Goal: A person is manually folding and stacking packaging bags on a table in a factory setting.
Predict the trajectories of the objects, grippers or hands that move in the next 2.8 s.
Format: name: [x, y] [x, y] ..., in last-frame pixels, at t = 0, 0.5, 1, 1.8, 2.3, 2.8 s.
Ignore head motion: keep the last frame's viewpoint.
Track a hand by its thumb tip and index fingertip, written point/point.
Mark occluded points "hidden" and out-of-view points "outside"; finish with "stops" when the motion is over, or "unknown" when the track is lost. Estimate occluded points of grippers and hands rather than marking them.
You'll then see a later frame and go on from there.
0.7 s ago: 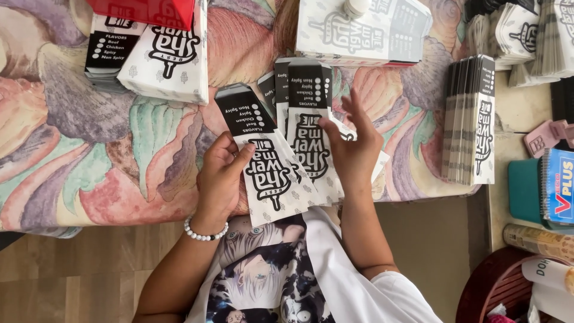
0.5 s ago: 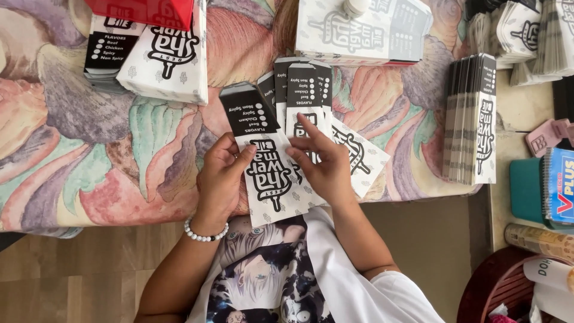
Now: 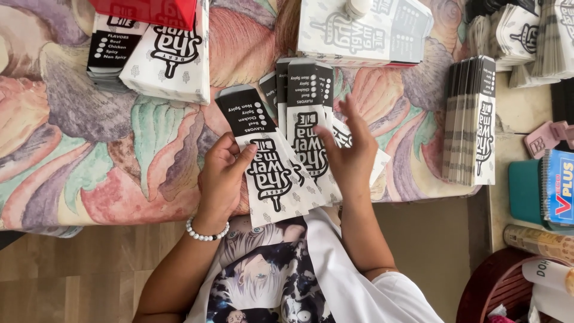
bunch of black-and-white shawarma bags: [278, 155] [284, 145] [300, 147] [358, 75] [335, 87] [345, 54]
left hand: [257, 144]/[255, 136] [256, 137]/[247, 120] [298, 153]/[279, 117] [322, 111]/[310, 56] [326, 110]/[297, 46] [314, 90]/[320, 66]
right hand: [312, 129]/[347, 95] [326, 122]/[360, 90] [304, 129]/[327, 113] [350, 97]/[387, 54] [335, 108]/[341, 71] [344, 90]/[367, 53]

